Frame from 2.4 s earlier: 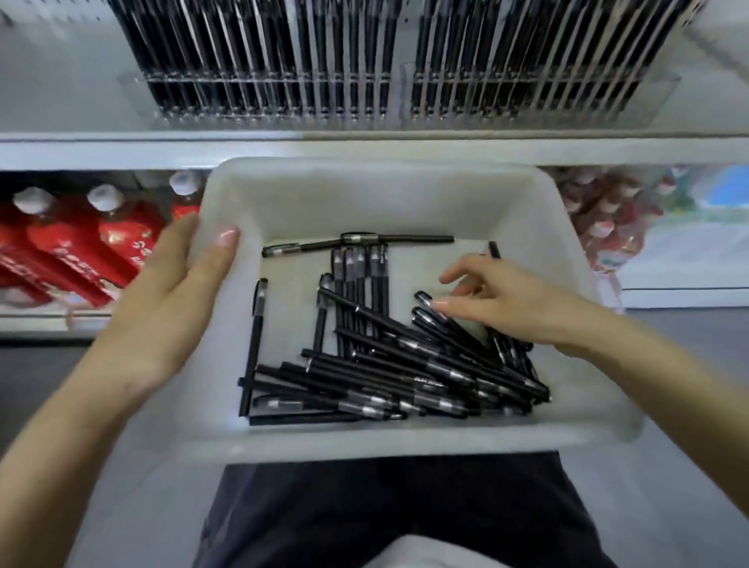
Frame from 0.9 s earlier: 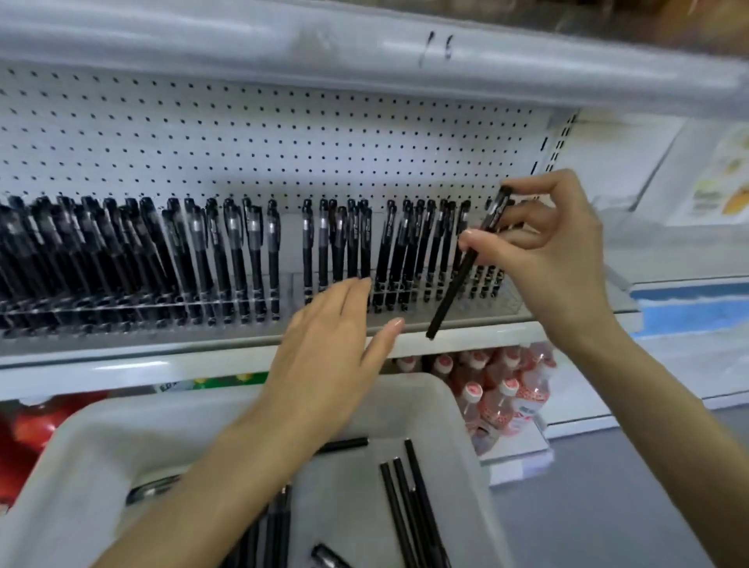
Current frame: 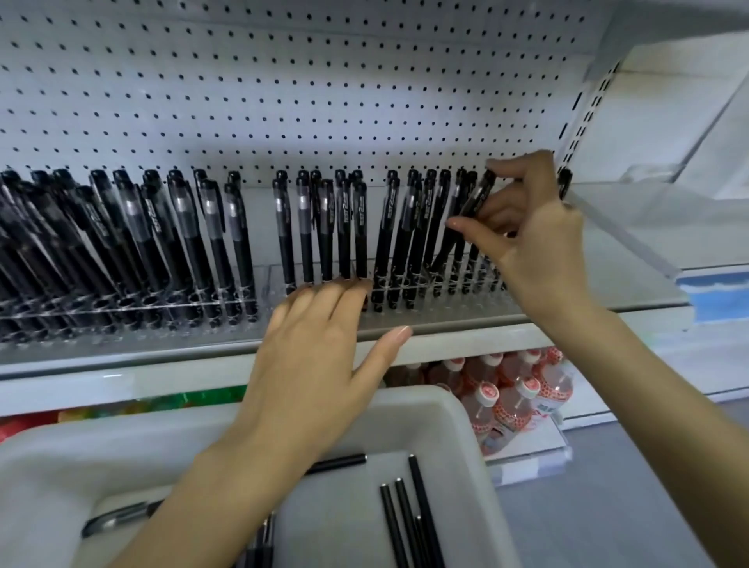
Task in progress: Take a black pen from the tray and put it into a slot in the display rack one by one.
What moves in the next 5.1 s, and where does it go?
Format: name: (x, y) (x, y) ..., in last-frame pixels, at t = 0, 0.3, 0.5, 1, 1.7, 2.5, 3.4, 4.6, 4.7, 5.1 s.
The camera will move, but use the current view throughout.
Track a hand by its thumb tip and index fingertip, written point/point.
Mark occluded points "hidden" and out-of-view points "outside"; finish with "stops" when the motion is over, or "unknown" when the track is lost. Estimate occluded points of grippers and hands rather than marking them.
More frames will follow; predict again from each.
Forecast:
black capped pen: (461, 223) (452, 230) (445, 237) (448, 235) hidden hidden hidden hidden hidden hidden
black capped pen: outside outside outside outside outside outside (286, 481) (466, 235) (467, 235) (463, 249)
left hand: (406, 321)/(371, 287) (405, 323)/(366, 294) (405, 323)/(366, 293) (382, 337)/(370, 267) (117, 512)/(82, 393) (98, 521)/(89, 424) (202, 466)/(210, 367) (433, 352)/(415, 277) (433, 347)/(413, 281) (340, 362)/(342, 279)
right hand: (450, 217)/(490, 170) (441, 216)/(476, 160) (435, 227)/(458, 169) (446, 258)/(462, 165) outside/(291, 520) outside/(227, 513) (310, 418)/(322, 375) (465, 215)/(478, 182) (467, 217)/(479, 179) (458, 238)/(471, 184)

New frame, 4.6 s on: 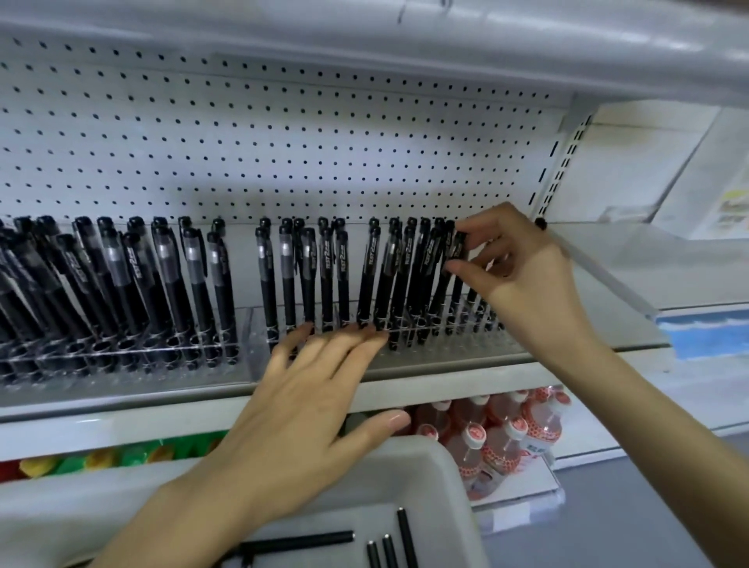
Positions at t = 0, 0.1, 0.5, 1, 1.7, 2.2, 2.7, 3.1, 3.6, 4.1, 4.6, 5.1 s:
black capped pen: (446, 281) (447, 281) (439, 301) hidden hidden hidden hidden hidden hidden hidden hidden hidden
black capped pen: outside outside outside outside outside outside outside (422, 386) (530, 232) (492, 244) (462, 269) (462, 274)
left hand: (410, 405)/(396, 323) (410, 399)/(394, 327) (312, 421)/(320, 330) outside outside outside outside (207, 552)/(250, 361) (464, 397)/(434, 335) (474, 382)/(439, 331) (469, 384)/(435, 331) (471, 384)/(435, 325)
right hand: (445, 262)/(456, 232) (447, 264)/(457, 228) (435, 290)/(445, 241) outside outside outside outside (433, 323)/(448, 287) (538, 191)/(587, 157) (488, 210)/(526, 180) (460, 261)/(468, 213) (463, 243)/(463, 236)

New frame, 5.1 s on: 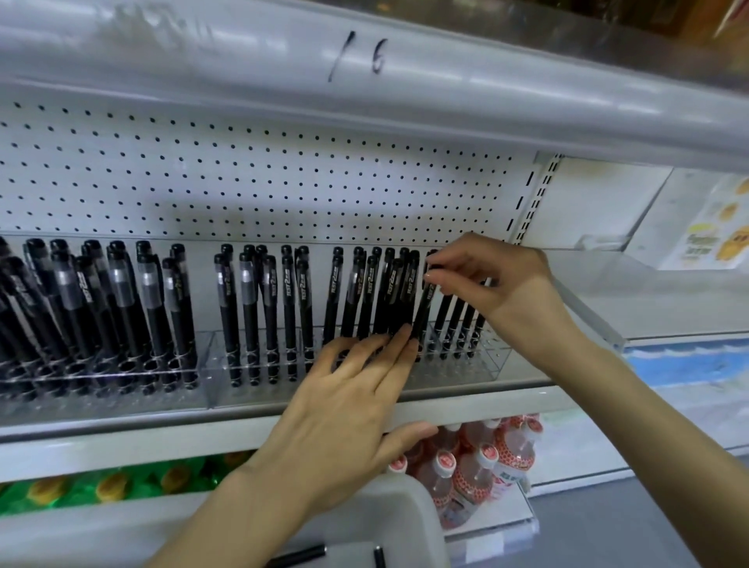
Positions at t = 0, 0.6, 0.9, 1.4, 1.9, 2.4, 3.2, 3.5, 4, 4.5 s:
black capped pen: outside outside outside outside outside outside (316, 477) (429, 397) (489, 279) (458, 289)
left hand: (429, 417)/(400, 354) (399, 425)/(376, 354) (302, 519)/(297, 407) outside/(78, 496) outside/(77, 495) outside (223, 488)/(226, 551) (350, 477)/(368, 488) (392, 423)/(368, 373) (392, 426)/(367, 351)
right hand: (425, 275)/(425, 268) (424, 290)/(419, 238) (375, 336)/(375, 270) outside outside outside (319, 539)/(328, 537) (460, 394)/(469, 359) (501, 265)/(544, 215) (457, 278)/(474, 230)

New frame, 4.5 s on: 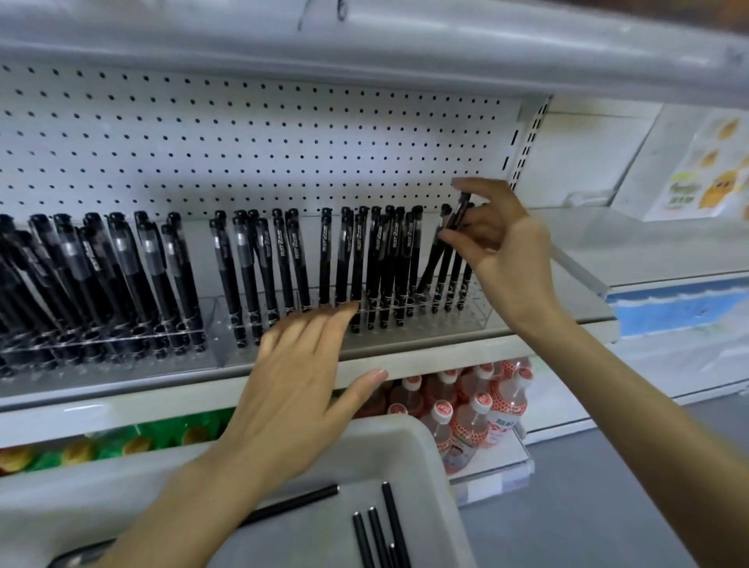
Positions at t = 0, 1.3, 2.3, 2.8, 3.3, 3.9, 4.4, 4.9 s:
black capped pen: outside outside outside outside (301, 405) (492, 229) (471, 230) (463, 244)
left hand: (386, 362)/(360, 303) outside outside outside (189, 453)/(200, 319) (451, 360)/(433, 306) (448, 346)/(425, 316) (450, 346)/(427, 316)
right hand: (440, 230)/(453, 182) outside outside outside (272, 374)/(267, 310) (511, 198)/(561, 169) (490, 191)/(531, 160) (468, 217)/(499, 191)

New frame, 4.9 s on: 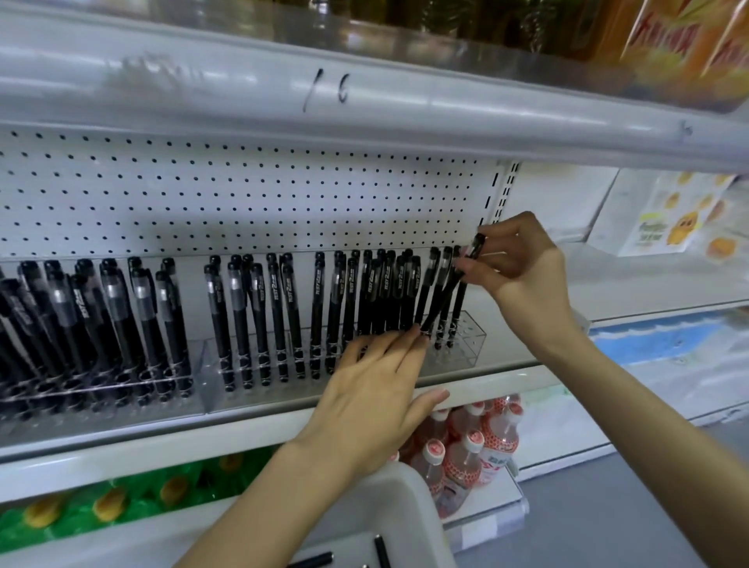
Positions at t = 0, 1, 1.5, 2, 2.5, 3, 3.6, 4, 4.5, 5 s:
black capped pen: (452, 285) (427, 302) hidden hidden hidden hidden hidden hidden hidden hidden
black capped pen: outside outside outside outside outside (336, 495) (507, 304) (472, 280) (452, 294) (445, 293)
left hand: (442, 388)/(418, 356) (394, 404)/(393, 322) (170, 538)/(210, 433) outside/(123, 538) (9, 529)/(106, 513) (141, 355)/(221, 377) (431, 386)/(420, 332) (416, 390)/(406, 329) stops
right hand: (455, 261)/(484, 238) (430, 294)/(434, 258) (304, 429)/(305, 379) outside outside (303, 479)/(256, 475) (494, 275)/(480, 264) (475, 263)/(474, 262) (452, 284)/(460, 239) (447, 284)/(446, 239)

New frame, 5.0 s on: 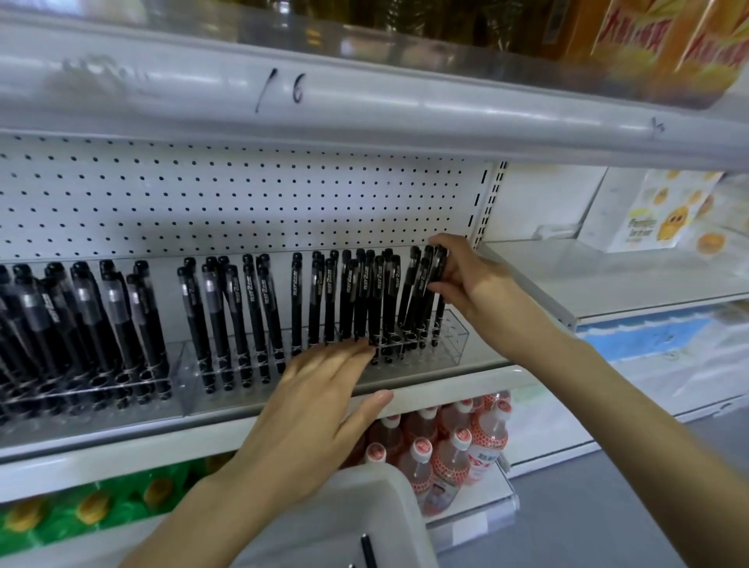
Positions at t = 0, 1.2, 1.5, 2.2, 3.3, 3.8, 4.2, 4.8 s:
black capped pen: outside outside outside outside (283, 466) (490, 279) (454, 290) (442, 300)
left hand: (387, 393)/(386, 328) (388, 383)/(387, 323) (346, 358)/(356, 323) outside/(7, 567) (219, 398)/(251, 392) (364, 408)/(368, 332) (369, 401)/(363, 350) (366, 400)/(362, 349)
right hand: (428, 283)/(427, 238) (433, 298)/(433, 236) (426, 316)/(417, 228) outside (247, 397)/(283, 332) (492, 244)/(545, 226) (446, 269)/(476, 245) (435, 294)/(445, 250)

